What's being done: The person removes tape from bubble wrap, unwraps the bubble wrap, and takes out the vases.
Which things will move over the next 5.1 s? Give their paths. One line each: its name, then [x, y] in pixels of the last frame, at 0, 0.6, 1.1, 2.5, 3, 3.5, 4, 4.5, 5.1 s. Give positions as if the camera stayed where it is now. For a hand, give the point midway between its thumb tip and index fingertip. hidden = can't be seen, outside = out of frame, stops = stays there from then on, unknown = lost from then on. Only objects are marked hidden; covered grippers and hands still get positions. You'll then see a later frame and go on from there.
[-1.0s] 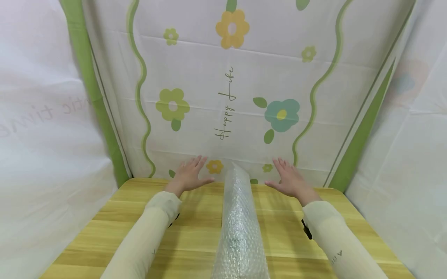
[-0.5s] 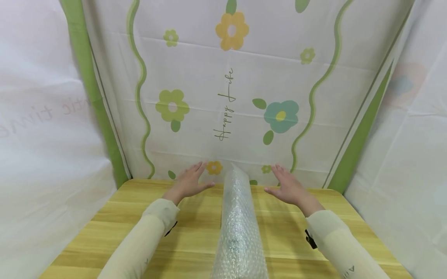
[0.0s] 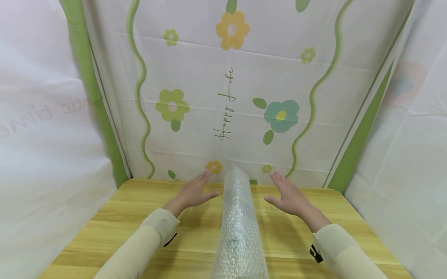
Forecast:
left hand: [214, 183] [221, 198] [226, 202] [236, 203] [236, 203] unknown
right hand: [268, 187] [262, 201] [255, 213] [248, 226] [249, 226] [250, 224] [251, 224] [250, 223] [253, 221]

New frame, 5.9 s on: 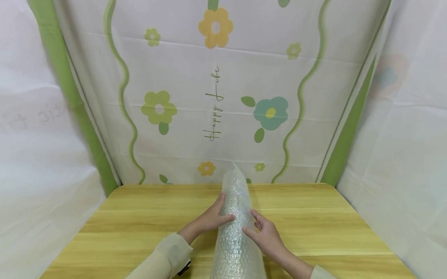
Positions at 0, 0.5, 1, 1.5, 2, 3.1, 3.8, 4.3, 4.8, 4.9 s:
right hand: [247, 219] [246, 209] stops

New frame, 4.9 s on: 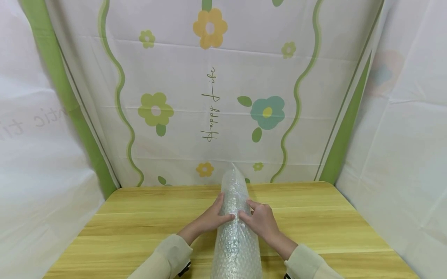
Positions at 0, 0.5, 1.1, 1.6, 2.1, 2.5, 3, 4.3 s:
right hand: [243, 209] [244, 208] [244, 206] [244, 199] [241, 193] stops

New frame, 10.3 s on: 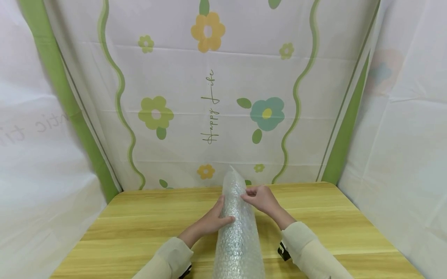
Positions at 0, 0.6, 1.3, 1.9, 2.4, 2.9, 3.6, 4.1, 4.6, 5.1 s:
right hand: [243, 196] [242, 193] [239, 184] [236, 191] [237, 191] [241, 191] [240, 191] [239, 190] [241, 186] [244, 191]

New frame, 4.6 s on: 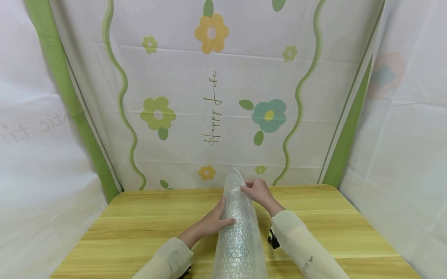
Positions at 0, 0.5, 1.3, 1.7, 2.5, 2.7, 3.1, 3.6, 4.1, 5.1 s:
bubble wrap rolled around a vase: [240, 233] [239, 234] [240, 233] [244, 233] [248, 234] stops
right hand: [243, 188] [245, 193] [247, 196] [256, 199] [270, 207] [273, 209] [275, 215] [277, 219] [278, 214] [269, 221]

